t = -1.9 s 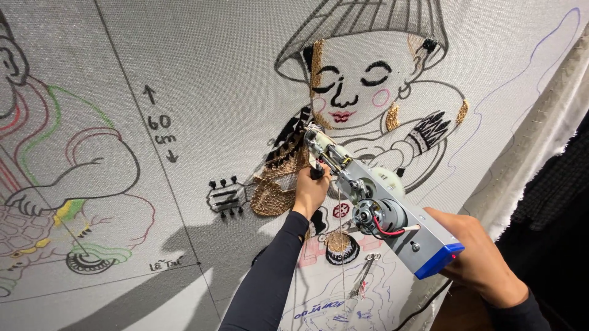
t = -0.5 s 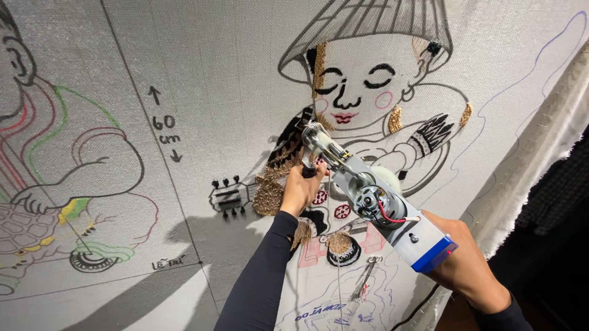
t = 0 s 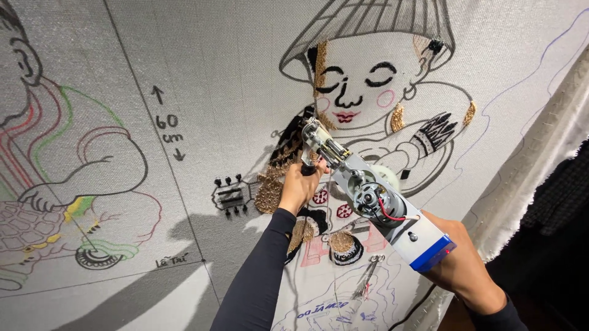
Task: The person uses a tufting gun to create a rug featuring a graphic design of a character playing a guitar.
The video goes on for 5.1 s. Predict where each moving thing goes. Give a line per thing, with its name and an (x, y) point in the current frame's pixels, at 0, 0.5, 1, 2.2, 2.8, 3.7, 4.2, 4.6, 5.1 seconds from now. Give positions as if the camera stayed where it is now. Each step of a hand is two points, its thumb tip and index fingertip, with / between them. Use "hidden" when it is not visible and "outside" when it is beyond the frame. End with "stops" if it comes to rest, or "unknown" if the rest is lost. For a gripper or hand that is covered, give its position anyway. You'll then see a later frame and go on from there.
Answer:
silver and blue tufting gun: (368, 191) (376, 194) (434, 209) (452, 214) (445, 213) (444, 213) stops
left hand: (311, 160)/(321, 169) (309, 168)/(320, 169) (359, 191)/(364, 190) (306, 127)/(303, 128) (298, 133)/(295, 135) (296, 128)/(293, 130) (312, 132)/(303, 133) (309, 137)/(306, 141) (312, 129)/(306, 132)
right hand: (407, 250)/(400, 221) (409, 248)/(404, 224) (434, 258)/(437, 239) (457, 258)/(444, 248) (453, 254)/(438, 249) (450, 255)/(438, 249) stops

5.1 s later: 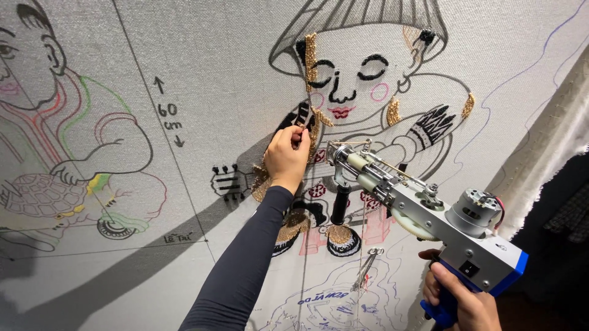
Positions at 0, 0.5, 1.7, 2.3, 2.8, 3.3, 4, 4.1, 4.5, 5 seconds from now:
silver and blue tufting gun: (430, 217) (428, 216) (297, 279) (288, 279) (280, 279) (290, 273) (320, 261) (320, 261) (322, 259) (325, 268)
small metal scissors: (367, 266) (367, 266) (367, 266) (367, 266) (349, 242) (360, 232) (325, 141) (311, 144) (276, 157) (274, 164)
left hand: (305, 131)/(299, 133) (304, 148)/(302, 149) (266, 248)/(273, 236) (251, 254)/(255, 244) (248, 249)/(252, 246) (253, 245)/(258, 240) (268, 237)/(271, 225) (266, 235)/(268, 229) (263, 239)/(265, 240) (266, 250)/(268, 245)
right hand: (435, 264)/(424, 255) (434, 264)/(424, 255) (359, 315)/(333, 276) (359, 262)/(363, 266) (348, 257)/(354, 259) (355, 255)/(359, 257) (328, 141)/(311, 138) (317, 142)/(304, 137) (291, 154)/(291, 145) (288, 153)/(288, 145)

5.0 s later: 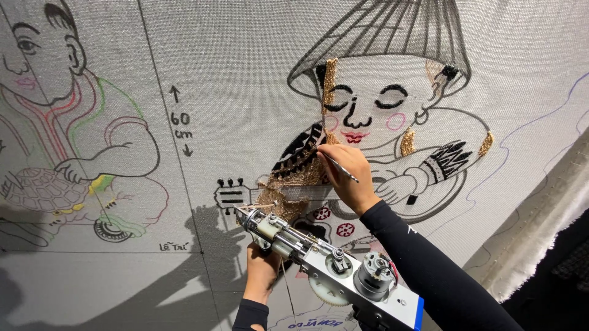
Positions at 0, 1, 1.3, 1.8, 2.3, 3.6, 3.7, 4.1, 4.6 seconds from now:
silver and blue tufting gun: (338, 275) (334, 268) (334, 266) stops
left hand: (280, 251)/(282, 246) (274, 245)/(277, 244) (276, 244)/(278, 242) (274, 243)/(270, 239) (275, 241)/(276, 241) (275, 241)/(277, 244) (275, 242)/(277, 244) (276, 239)/(276, 238) (276, 239)/(278, 239)

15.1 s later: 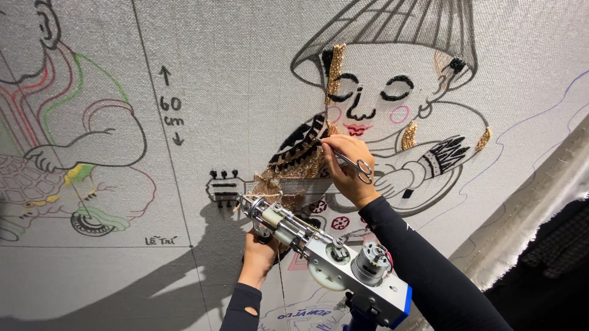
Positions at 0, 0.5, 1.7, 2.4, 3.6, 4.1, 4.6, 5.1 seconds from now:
left hand: (278, 237)/(272, 228) (278, 237)/(269, 227) (280, 235)/(279, 227) (279, 237)/(278, 231) (281, 238)/(278, 229) (279, 244)/(277, 237) (278, 245)/(277, 236) (275, 247)/(276, 241)

